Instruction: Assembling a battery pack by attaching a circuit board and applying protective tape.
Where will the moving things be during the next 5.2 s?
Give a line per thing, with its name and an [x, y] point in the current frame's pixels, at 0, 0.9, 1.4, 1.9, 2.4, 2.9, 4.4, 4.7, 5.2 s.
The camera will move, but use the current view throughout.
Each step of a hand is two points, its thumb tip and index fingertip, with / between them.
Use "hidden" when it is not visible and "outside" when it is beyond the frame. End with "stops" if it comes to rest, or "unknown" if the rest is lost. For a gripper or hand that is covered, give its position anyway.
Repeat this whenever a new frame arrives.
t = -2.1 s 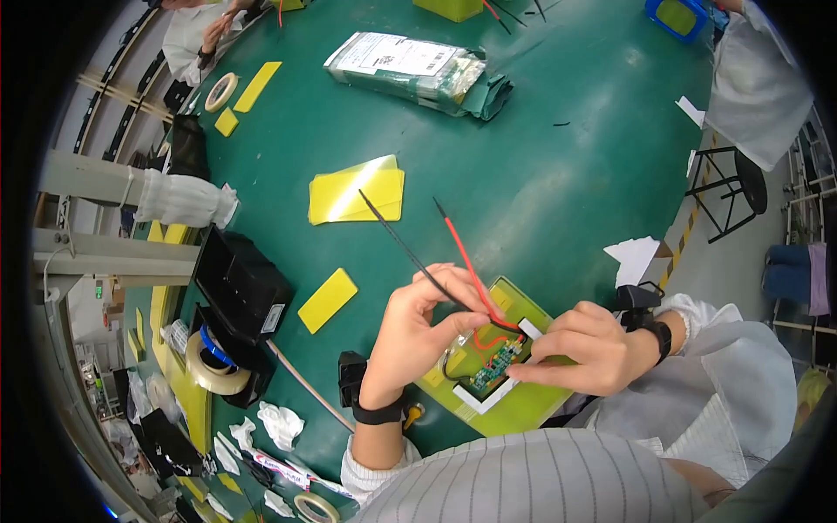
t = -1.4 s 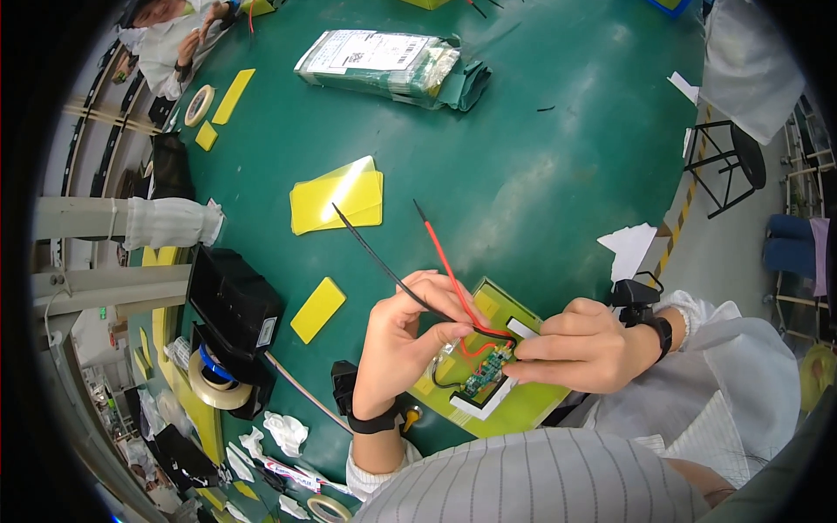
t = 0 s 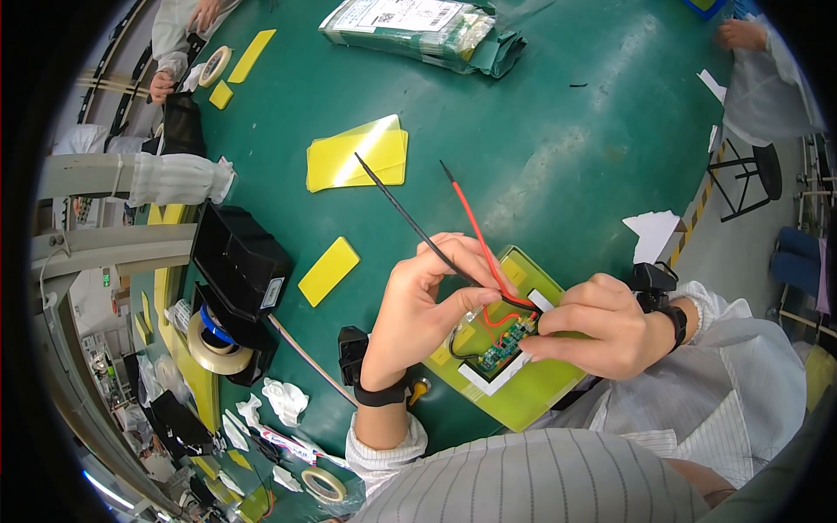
right hand: [554, 355]/[538, 340] [551, 364]/[530, 354] [547, 368]/[522, 363] [547, 367]/[526, 327] [545, 350]/[530, 287] [551, 339]/[536, 285] [547, 347]/[535, 291] [546, 344]/[534, 289] [555, 352]/[546, 298]

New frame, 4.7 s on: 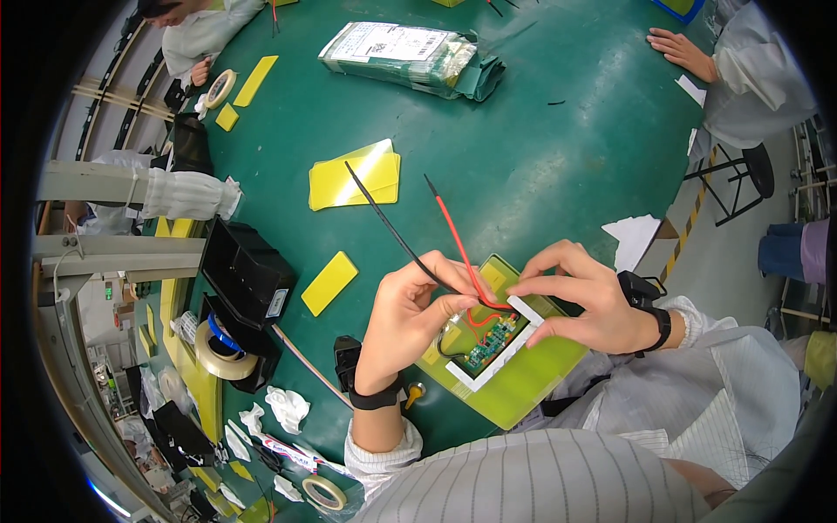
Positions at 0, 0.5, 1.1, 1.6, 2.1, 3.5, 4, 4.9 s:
left hand: [475, 302]/[469, 295] [476, 298]/[470, 291] [477, 296]/[472, 289] [476, 299]/[470, 292] [474, 299]/[468, 294] [471, 389]/[411, 347] [489, 376]/[447, 355] [491, 380]/[439, 356]
right hand: [532, 345]/[517, 293] [540, 352]/[527, 300] [546, 356]/[530, 301] [531, 344]/[517, 287] [527, 345]/[512, 292] [532, 335]/[516, 288] [532, 335]/[514, 288] [534, 342]/[515, 289]

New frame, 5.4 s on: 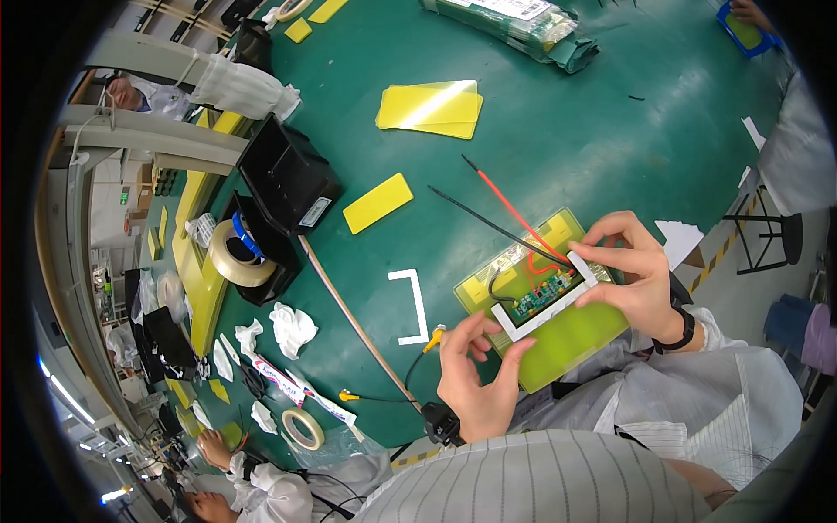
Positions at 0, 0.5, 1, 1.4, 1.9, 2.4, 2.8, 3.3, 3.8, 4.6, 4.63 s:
white U-shaped foam strip: [555, 310] [544, 314] [534, 316] [548, 314] [550, 312] [545, 315] [546, 314] [544, 314] [549, 325] stops
left hand: [530, 340]/[473, 314] [513, 340]/[483, 323] [498, 343]/[471, 324] [529, 338]/[475, 328] [527, 338]/[485, 305] [520, 340]/[477, 309] [520, 341]/[477, 309] [518, 342]/[475, 311] [512, 353]/[475, 319] stops
right hand: [576, 310]/[573, 249] [567, 307]/[565, 253] [560, 310]/[560, 260] [572, 311]/[569, 254] [572, 312]/[570, 253] [568, 312]/[567, 253] [568, 308]/[570, 251] [567, 310]/[567, 252] [571, 320]/[575, 259] stops

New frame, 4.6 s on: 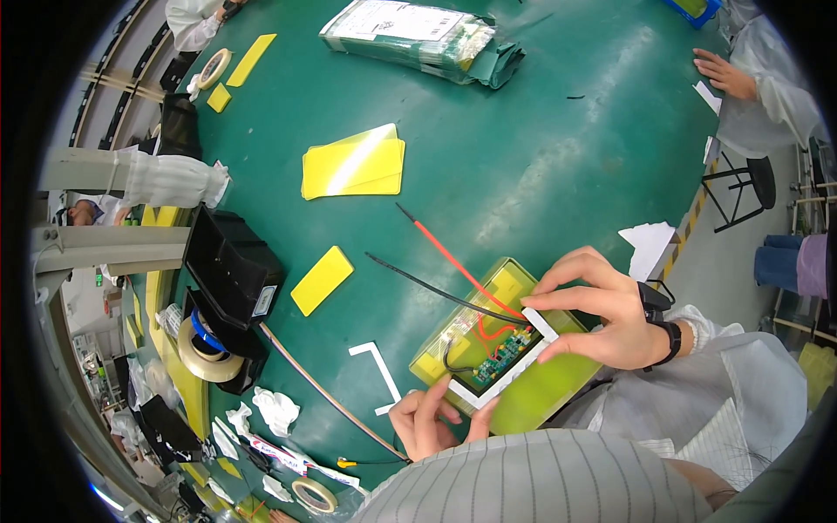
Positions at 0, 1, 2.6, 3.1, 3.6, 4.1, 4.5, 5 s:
left hand: [487, 401]/[442, 381] [484, 358]/[493, 328] [488, 329]/[501, 320] [488, 330]/[498, 322] [491, 332]/[500, 321] [469, 391]/[461, 371] [488, 400]/[471, 391] [489, 400]/[478, 393]
right hand: [542, 363]/[532, 305] [534, 357]/[524, 302] [542, 358]/[521, 307] [539, 348]/[538, 304] [541, 352]/[542, 319] [545, 350]/[548, 318] stops

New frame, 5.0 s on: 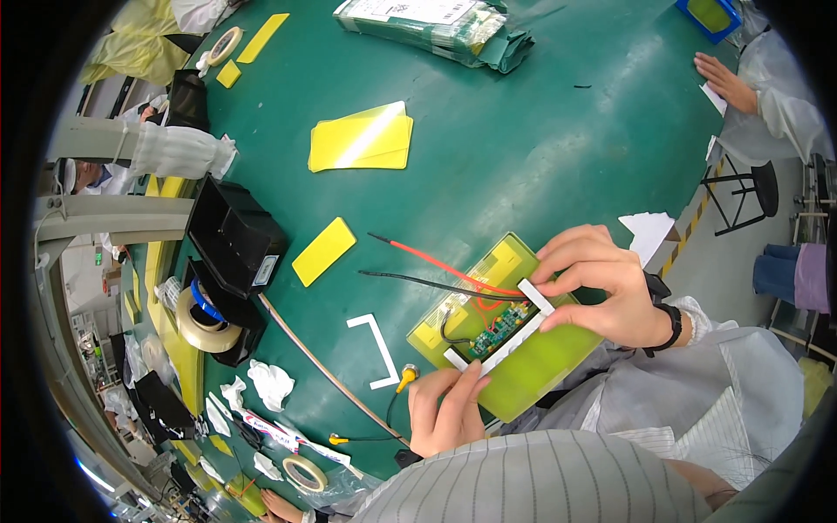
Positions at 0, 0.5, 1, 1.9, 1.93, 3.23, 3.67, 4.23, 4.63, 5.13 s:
left hand: [485, 378]/[474, 368] [486, 378]/[474, 369] [484, 378]/[474, 369] [527, 389]/[512, 371] [528, 388]/[512, 370] [512, 389]/[490, 361] [517, 388]/[484, 360] [469, 397]/[461, 378] [453, 381]/[415, 367] [418, 387]/[393, 366]
right hand: [545, 328]/[549, 296] [549, 332]/[549, 297] [546, 307]/[553, 297] [551, 304]/[558, 291] [551, 304]/[557, 290] [540, 323]/[536, 295] [527, 304]/[551, 300] [532, 296]/[521, 268] [553, 273]/[528, 270] [542, 288]/[533, 271]

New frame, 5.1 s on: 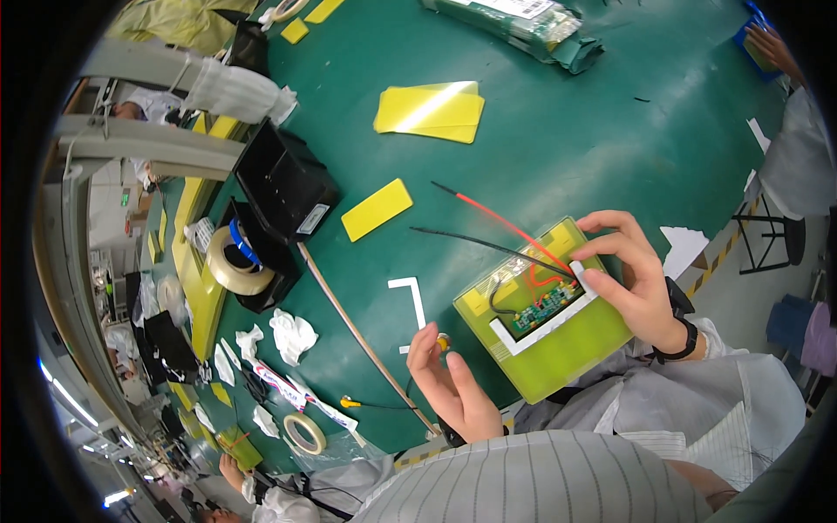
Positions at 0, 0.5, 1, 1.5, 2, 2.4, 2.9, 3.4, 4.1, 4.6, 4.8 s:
left hand: [450, 355]/[429, 331] [480, 329]/[446, 298] [503, 344]/[482, 328] [516, 350]/[491, 328] [511, 351]/[491, 327] [500, 342]/[481, 330] [484, 325]/[473, 339] [475, 325]/[465, 331] [491, 364]/[481, 334] [535, 371]/[527, 340] [545, 360]/[540, 327]
right hand: [584, 277]/[579, 259] [585, 275]/[580, 258] [581, 279]/[575, 261] [576, 283]/[573, 263] [573, 282]/[569, 265] [575, 281]/[572, 264] [571, 282]/[568, 266] [575, 277]/[572, 265] [608, 273]/[597, 256] [575, 302]/[588, 282] [558, 313]/[573, 267]

